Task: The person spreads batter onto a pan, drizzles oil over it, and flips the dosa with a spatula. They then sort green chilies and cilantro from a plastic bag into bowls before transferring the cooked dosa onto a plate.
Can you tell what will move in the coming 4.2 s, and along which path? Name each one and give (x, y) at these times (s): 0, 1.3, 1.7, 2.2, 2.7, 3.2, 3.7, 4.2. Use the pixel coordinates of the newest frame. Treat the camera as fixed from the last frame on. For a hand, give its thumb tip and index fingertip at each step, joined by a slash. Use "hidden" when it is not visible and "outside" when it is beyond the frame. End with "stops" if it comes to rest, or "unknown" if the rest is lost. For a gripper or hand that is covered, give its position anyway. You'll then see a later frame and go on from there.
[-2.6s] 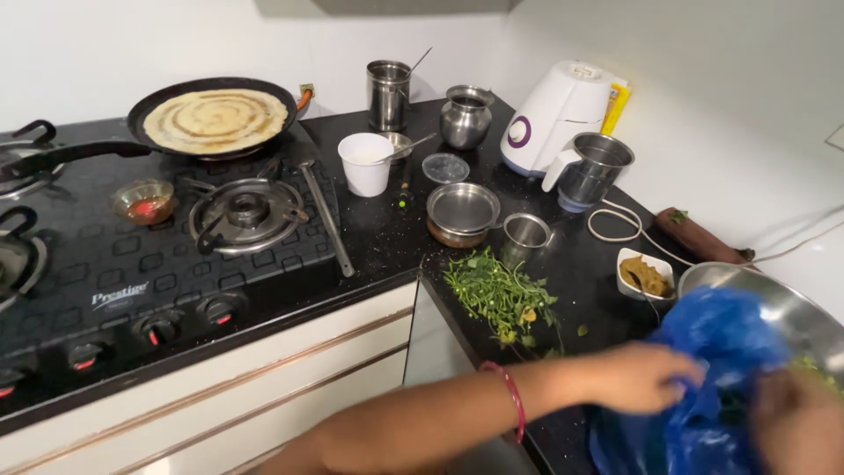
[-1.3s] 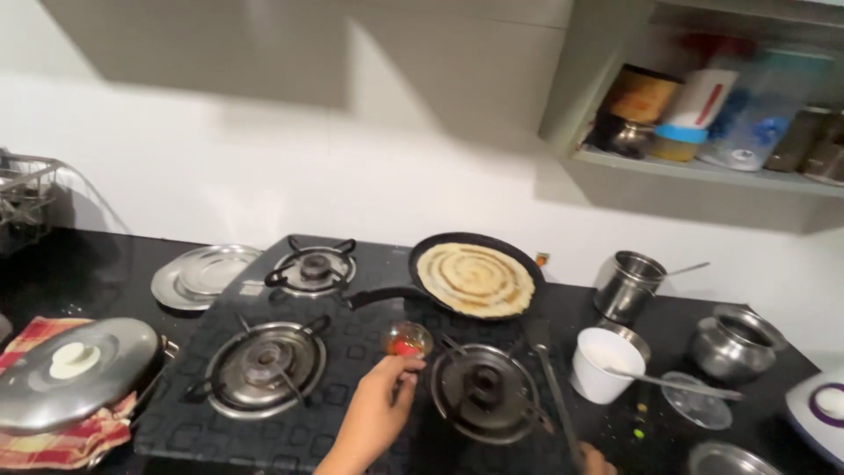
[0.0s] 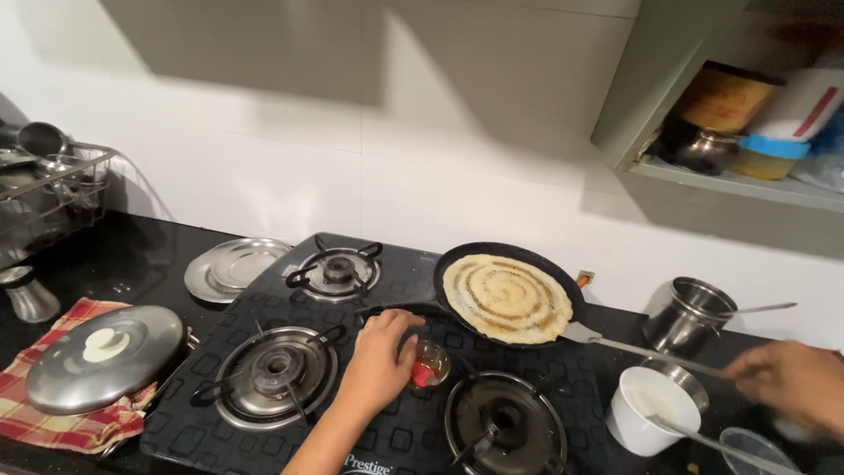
dosa: (506, 298) (521, 275) (503, 298) (503, 298) (501, 295) (481, 296) (485, 298) (472, 295)
long steel spatula: (653, 355) (608, 297) (544, 336) (655, 342) (595, 340) (554, 355) (642, 362) (532, 349)
left hand: (413, 341)/(418, 323) (393, 339)/(394, 298) (398, 339)/(400, 298) (407, 340)/(409, 298) (414, 337)/(416, 297) (418, 339)/(423, 298) (423, 337)/(427, 300) (422, 346)/(427, 309)
right hand: (740, 392)/(730, 382) (621, 324)/(623, 308) (596, 362)/(586, 348) (732, 353)/(727, 340) (637, 371)/(636, 368) (588, 381)/(581, 365) (711, 402)/(710, 389) (554, 373)/(554, 368)

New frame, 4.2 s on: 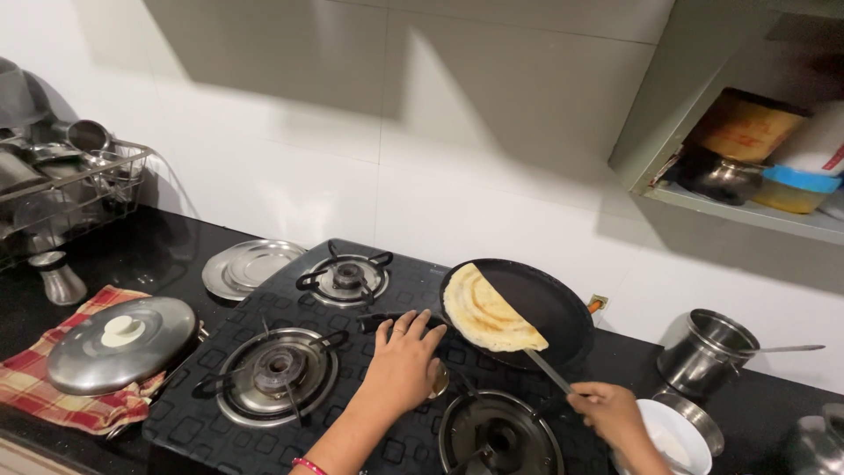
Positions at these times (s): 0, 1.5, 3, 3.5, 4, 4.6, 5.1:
dosa: (488, 314) (512, 302) stops
long steel spatula: (551, 373) hidden (605, 460) stops
left hand: (432, 363)/(440, 326) (442, 411)/(449, 388) outside outside outside outside outside

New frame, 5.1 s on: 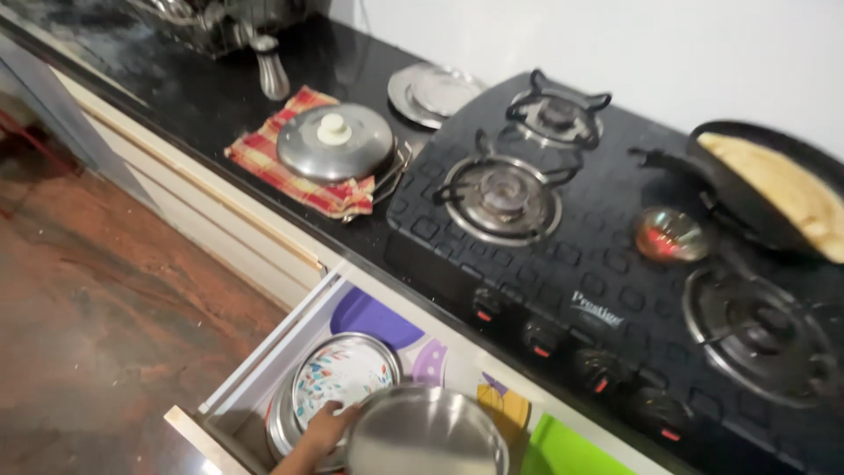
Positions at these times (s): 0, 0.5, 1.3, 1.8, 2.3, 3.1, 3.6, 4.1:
dosa: (785, 189) (785, 189) (785, 189) (785, 189) (785, 189) (792, 202) outside outside
long steel spatula: outside outside (827, 358) outside outside outside outside outside
large rimmed steel plate: (427, 435) (441, 345) (513, 226) (500, 193) (507, 188) (576, 181) stops
left hand: (357, 405)/(339, 406) (358, 312)/(351, 312) (433, 213)/(429, 192) (432, 192)/(420, 183) (444, 183)/(421, 183) (668, 187)/(670, 163) (695, 223)/(698, 202) (689, 241)/(692, 217)

